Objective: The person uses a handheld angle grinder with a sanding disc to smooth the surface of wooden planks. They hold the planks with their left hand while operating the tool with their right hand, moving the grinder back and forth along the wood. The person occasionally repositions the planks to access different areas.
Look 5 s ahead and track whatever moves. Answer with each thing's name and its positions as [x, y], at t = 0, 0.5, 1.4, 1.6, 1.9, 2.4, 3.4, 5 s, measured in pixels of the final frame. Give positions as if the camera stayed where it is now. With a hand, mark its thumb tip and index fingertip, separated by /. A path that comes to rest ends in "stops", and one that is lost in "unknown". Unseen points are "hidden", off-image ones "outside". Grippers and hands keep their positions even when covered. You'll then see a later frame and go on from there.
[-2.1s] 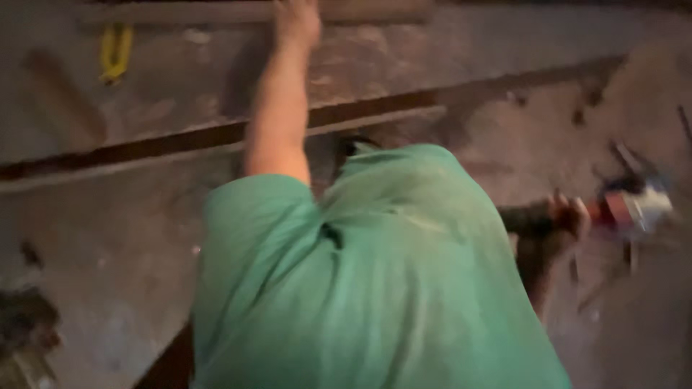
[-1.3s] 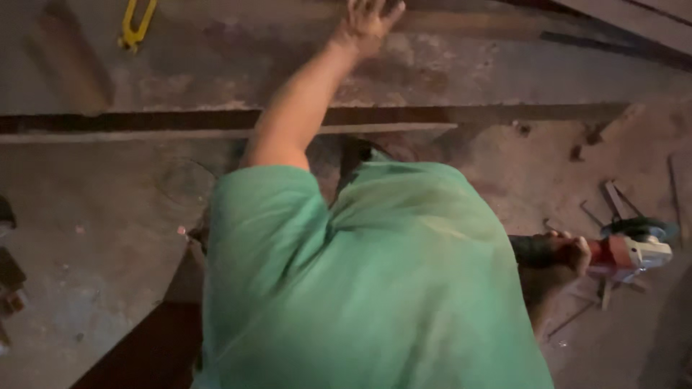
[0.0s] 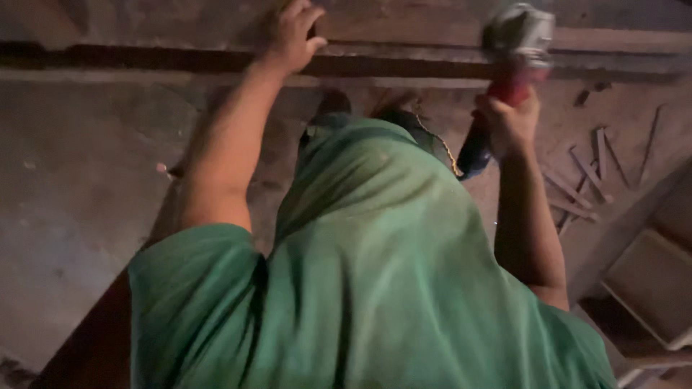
red angle grinder with sanding disc: [508, 86] [395, 77] [424, 71] [407, 57] [405, 50] [492, 72] [432, 66] hidden
long thin wooden plank: [460, 24] [464, 27] [389, 12] [374, 10] [351, 5] [399, 13] hidden [429, 5]
left hand: [320, 41]/[315, 12] [326, 30]/outside unknown
right hand: [484, 99]/[496, 87] [382, 92]/[404, 69] [409, 87]/[432, 59] [394, 76]/[417, 47] [393, 72]/[420, 41] [472, 80]/[497, 64] [419, 84]/[447, 58] unknown

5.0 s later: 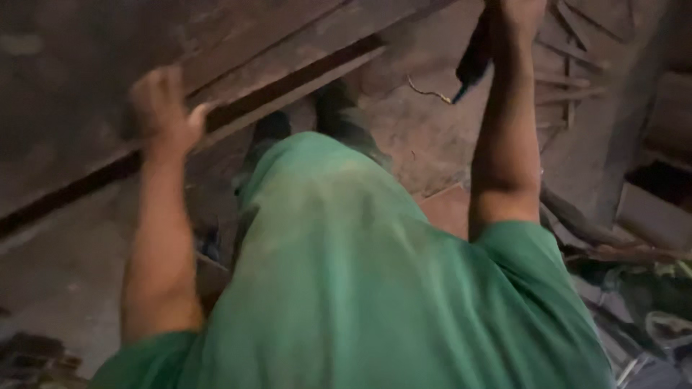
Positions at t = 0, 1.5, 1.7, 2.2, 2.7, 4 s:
red angle grinder with sanding disc: hidden [489, 22] [507, 17] [380, 62] [521, 7] [262, 81]
long thin wooden plank: [283, 30] [304, 37] [298, 27] [311, 30] [325, 19] hidden
left hand: [196, 107]/[169, 76] [152, 132]/[145, 111] [160, 135]/[148, 112] [159, 138]/[129, 121] [153, 137]/[127, 122] [184, 44]/[191, 32]

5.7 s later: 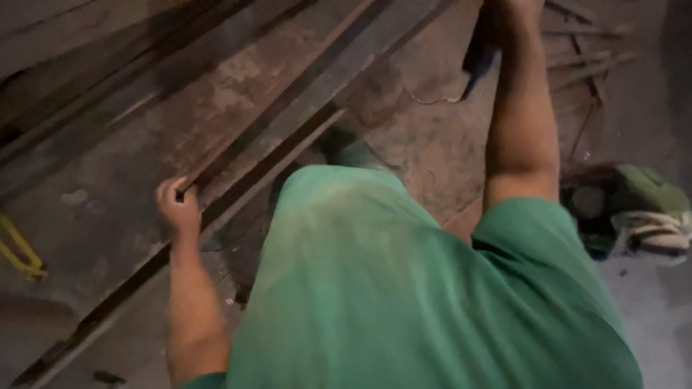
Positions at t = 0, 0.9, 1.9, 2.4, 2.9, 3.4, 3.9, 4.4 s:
red angle grinder with sanding disc: [495, 16] [246, 140] [320, 85] [421, 20] [468, 21] [446, 130] [440, 169] [427, 135]
long thin wooden plank: [308, 65] [233, 78] [247, 83] [275, 80] [284, 60] outside hidden hidden
left hand: [189, 190]/[181, 177] [169, 153]/[166, 136] [156, 181]/[158, 161] [144, 206]/[148, 186] [153, 190]/[144, 175] [166, 134]/[160, 131] [394, 49]/[411, 17] [214, 87]/[207, 63]
right hand: outside [246, 162]/[247, 129] [308, 106]/[320, 79] [403, 38]/[413, 21] [458, 0]/outside [439, 130]/[443, 113] [429, 173]/[435, 151] [415, 139]/[408, 124]

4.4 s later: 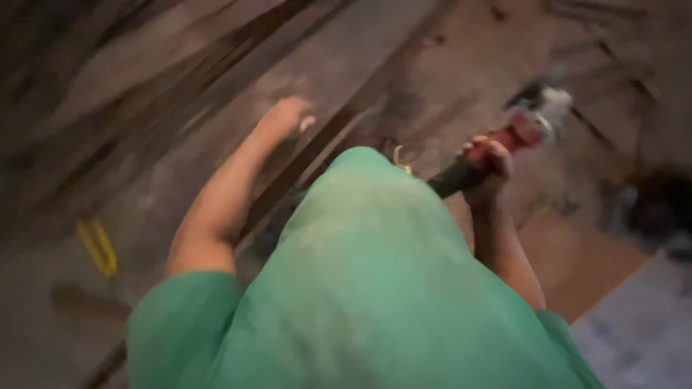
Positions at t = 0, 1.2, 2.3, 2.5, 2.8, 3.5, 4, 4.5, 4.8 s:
red angle grinder with sanding disc: [506, 140] [475, 141] [482, 101] [480, 104] [474, 113] [490, 160] [497, 192] [489, 194] [501, 184]
long wooden plank with pale edge: hidden [211, 16] [222, 3] [230, 17] [242, 63] [132, 30] outside stops
long dark wooden plank: hidden hidden hidden hidden hidden hidden outside outside [303, 25]
left hand: [311, 120]/[309, 102] [222, 77]/[200, 53] [191, 68]/[158, 23] [192, 69]/[172, 36] [208, 90]/[205, 85] [117, 56]/[92, 28] outside [167, 24]/[138, 15] [238, 117]/[220, 103]
right hand: [495, 144]/[485, 134] [457, 139]/[455, 141] [465, 100]/[462, 102] [466, 100]/[463, 105] [458, 97]/[455, 102] [479, 150]/[476, 152] [480, 183]/[479, 185] [475, 185]/[475, 184] [485, 178]/[482, 177]

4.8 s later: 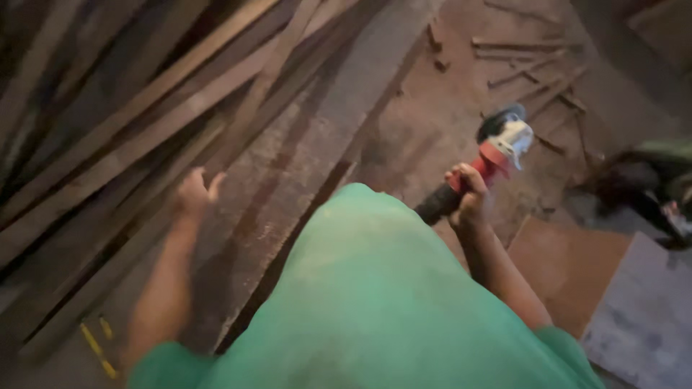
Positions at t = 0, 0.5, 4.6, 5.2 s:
red angle grinder with sanding disc: [481, 170] [497, 141] [322, 206] [384, 147]
long dark wooden plank: [265, 78] [323, 124] hidden [314, 191]
left hand: [224, 175]/[202, 167] [266, 220]/[253, 205] [264, 234]/[267, 235] [273, 246]/[262, 243]
right hand: [466, 168]/[463, 168] [482, 148]/[472, 150] [331, 221]/[323, 193] [384, 163]/[382, 141]

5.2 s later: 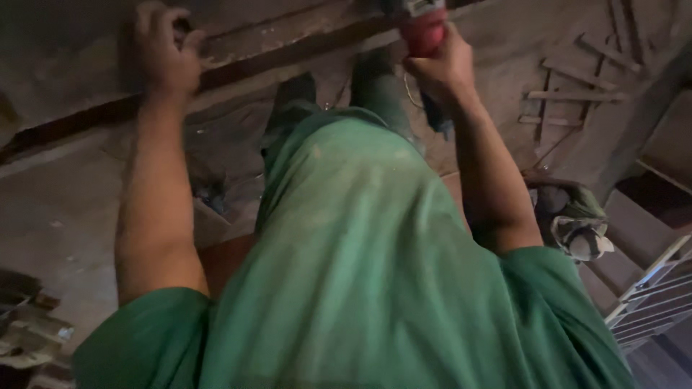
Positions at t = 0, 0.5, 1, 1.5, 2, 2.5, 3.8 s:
red angle grinder with sanding disc: [425, 39] [545, 26] [462, 32] [374, 38] [474, 30] [614, 3] [469, 6]
long dark wooden plank: [297, 9] [303, 18] outside outside outside [357, 2] outside
left hand: [195, 36]/[181, 19] [150, 69]/[140, 50] [266, 36]/outside [246, 38]/[240, 12] [236, 46]/[231, 22] [212, 57]/[207, 36] outside
right hand: [408, 60]/[429, 29] [528, 37]/[545, 22] unknown

